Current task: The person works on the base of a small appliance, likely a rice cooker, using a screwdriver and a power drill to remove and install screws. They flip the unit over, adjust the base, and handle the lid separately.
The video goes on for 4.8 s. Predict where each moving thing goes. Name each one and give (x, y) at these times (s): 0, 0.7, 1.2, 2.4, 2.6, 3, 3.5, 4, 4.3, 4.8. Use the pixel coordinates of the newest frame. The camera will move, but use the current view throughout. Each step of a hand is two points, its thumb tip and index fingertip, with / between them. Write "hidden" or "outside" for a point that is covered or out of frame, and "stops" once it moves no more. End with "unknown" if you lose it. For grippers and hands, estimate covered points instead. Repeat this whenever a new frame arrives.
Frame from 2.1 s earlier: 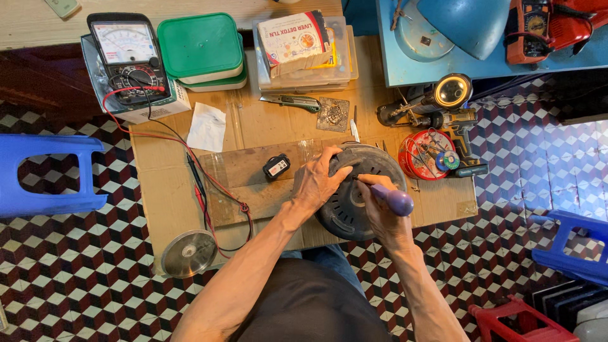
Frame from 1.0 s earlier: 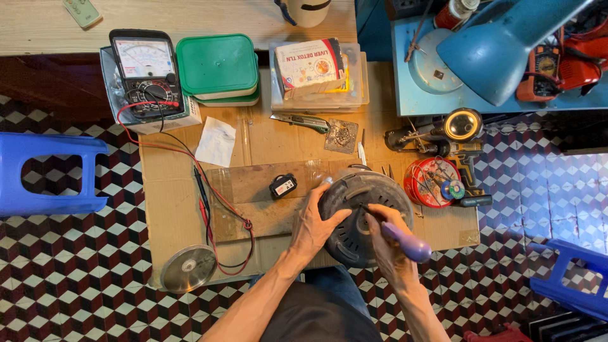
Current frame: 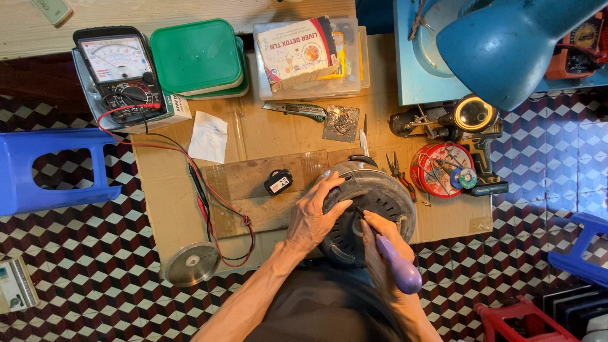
purple-handled screwdriver: (388, 250) (386, 254) (382, 250) (387, 242) (385, 244) (389, 248) (396, 243) (382, 248) (393, 240) (390, 236)
left hand: (348, 204)/(340, 180) (348, 205)/(338, 181) (348, 201)/(338, 178) (349, 200)/(339, 179) (349, 201)/(339, 178) (350, 201)/(328, 174) (344, 204)/(326, 178) (338, 212)/(321, 186) (339, 212)/(320, 186) (352, 198)/(342, 172)

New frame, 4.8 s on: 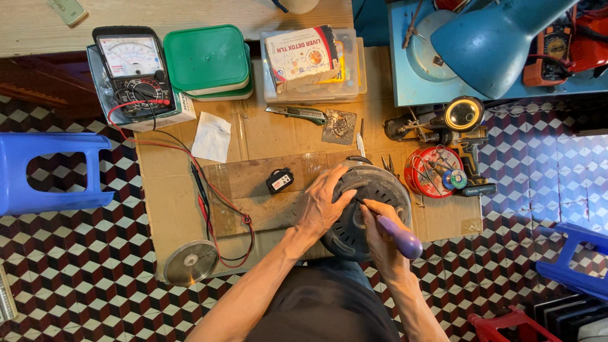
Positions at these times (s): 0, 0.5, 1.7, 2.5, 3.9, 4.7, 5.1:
purple-handled screwdriver: (389, 226) (393, 224) (390, 223) (404, 225) (441, 234) (465, 248) (387, 219)
round black vented base cover: (362, 214) (364, 213) (363, 213) (366, 215) (373, 234) (365, 228) (364, 226)
left hand: (353, 192)/(343, 167) (354, 190)/(346, 169) (353, 192)/(343, 171) (352, 192)/(342, 171) (346, 211)/(351, 213) (334, 206)/(341, 205) (338, 209)/(343, 206)
right hand: (361, 213)/(365, 204) (364, 215)/(369, 200) (363, 215)/(375, 201) (369, 210)/(373, 204) (431, 231)/(417, 227) (443, 252)/(437, 248) (378, 229)/(377, 223)

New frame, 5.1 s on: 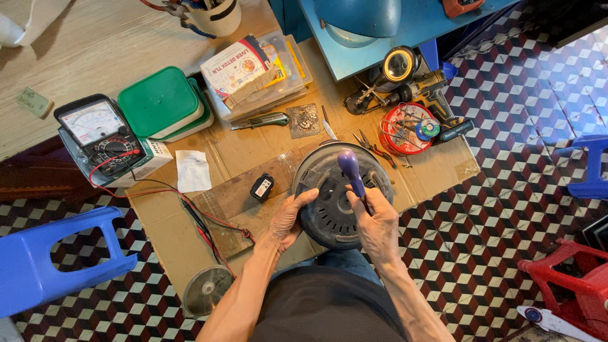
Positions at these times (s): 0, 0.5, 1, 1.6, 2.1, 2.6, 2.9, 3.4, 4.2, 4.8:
purple-handled screwdriver: (357, 184) (331, 180) (376, 181) (445, 170) (464, 177) (450, 181) (405, 212) (367, 198) stops
round black vented base cover: (345, 199) (342, 199) (333, 194) (332, 196) (330, 197) (338, 193) stops
left hand: (313, 192)/(321, 189) (313, 193)/(322, 188) (298, 183)/(307, 177) (299, 187)/(278, 181) (319, 215)/(297, 220) (312, 218)/(306, 215) (316, 221)/(307, 218) stops
right hand: (352, 196)/(351, 191) (331, 194)/(335, 187) (369, 197)/(373, 193) (429, 164)/(429, 164) (464, 176)/(456, 164) (442, 167)/(441, 175) (401, 203)/(387, 213) (368, 202)/(350, 184) stops

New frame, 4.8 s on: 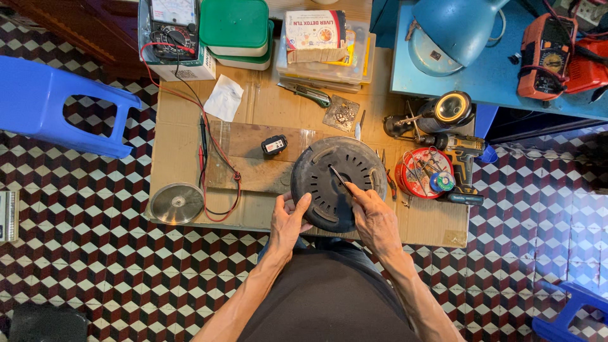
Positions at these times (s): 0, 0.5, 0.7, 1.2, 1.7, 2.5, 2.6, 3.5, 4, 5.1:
purple-handled screwdriver: (357, 197) (373, 193) (411, 197) (424, 236) (420, 246) (359, 232) (353, 230) (345, 211) (346, 207) (348, 206)
round black vented base cover: (337, 185) (338, 184) (337, 181) (358, 187) (354, 181) (361, 146) (370, 142) (370, 150) stops
left hand: (306, 197)/(297, 194) (310, 197)/(294, 182) (301, 191)/(298, 179) (320, 182)/(317, 162) (305, 157)/(322, 153) (305, 151)/(313, 144) (308, 144)/(318, 137) (307, 139)/(319, 134) (304, 139)/(317, 136) unknown
right hand: (354, 203)/(348, 184) (369, 198)/(366, 178) (409, 198)/(412, 178) (426, 228)/(430, 214) (420, 239)/(423, 225) (356, 234)/(364, 219) (349, 225)/(357, 211) (337, 201)/(341, 183) stops

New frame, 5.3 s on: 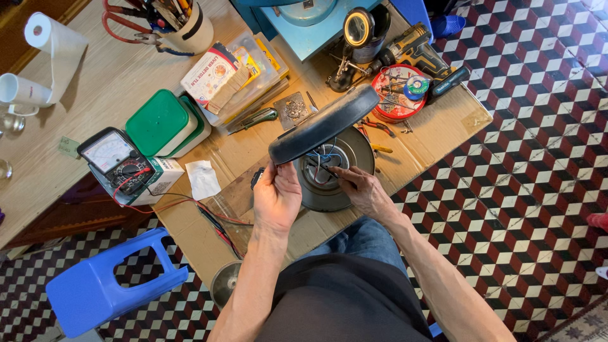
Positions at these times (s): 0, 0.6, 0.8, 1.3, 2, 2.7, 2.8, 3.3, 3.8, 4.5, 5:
purple-handled screwdriver: (348, 179) (402, 182) (419, 152) (397, 187) (427, 187) (425, 124) (423, 122) (425, 124) (423, 123) (382, 178) (364, 184)
round black vented base cover: (324, 124) (317, 118) (324, 132) (326, 167) (325, 173) (321, 190) (321, 192) (321, 192) (320, 192) (324, 169) (324, 169)
small metal screw: hidden hidden hidden hidden hidden hidden hidden hidden hidden (351, 182) (336, 193)
left hand: (270, 160)/(274, 149) (270, 153)/(273, 142) (270, 156)/(277, 147) (272, 186)/(280, 176) (293, 186)/(279, 182) (289, 197)/(276, 191) (289, 197)/(274, 191) (290, 194)/(274, 193) (289, 195)/(274, 193) (348, 184)/(349, 173) (327, 203)/(333, 193)
right hand: (338, 180)/(328, 164) (387, 159)/(378, 166) (427, 117)/(398, 118) (377, 174)/(375, 166) (415, 169)/(410, 170) (407, 107)/(412, 114) (407, 103)/(412, 108) (416, 105)/(414, 110) (411, 101)/(415, 106) (360, 184)/(360, 185) (344, 187)/(345, 180)

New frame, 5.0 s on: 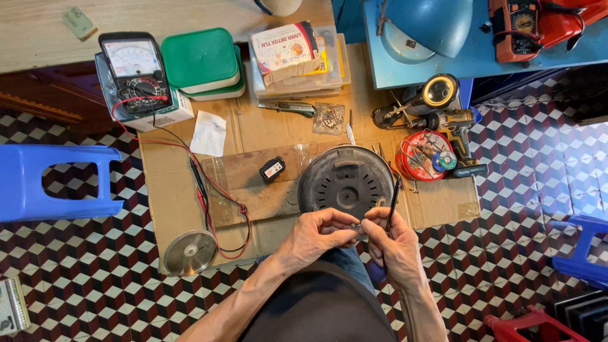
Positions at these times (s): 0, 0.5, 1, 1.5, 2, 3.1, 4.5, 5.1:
purple-handled screwdriver: (388, 231) (374, 245) (399, 237) (400, 241) (410, 232) (411, 226) (362, 189) (355, 189)
small metal screw: (358, 225) (346, 225) (374, 219) hidden hidden hidden hidden hidden
left hand: (349, 232)/(354, 224) (338, 232)/(338, 225) (339, 204)/(320, 170) (336, 173)/(323, 154) (330, 173)/(314, 160) (330, 175)/(316, 162) unknown
right hand: (369, 224)/(369, 216) (354, 229)/(351, 220) (389, 219)/(383, 218) (390, 224)/(388, 223) (401, 215)/(399, 214) (401, 208)/(398, 206) (347, 180)/(349, 176) (345, 178)/(347, 174)

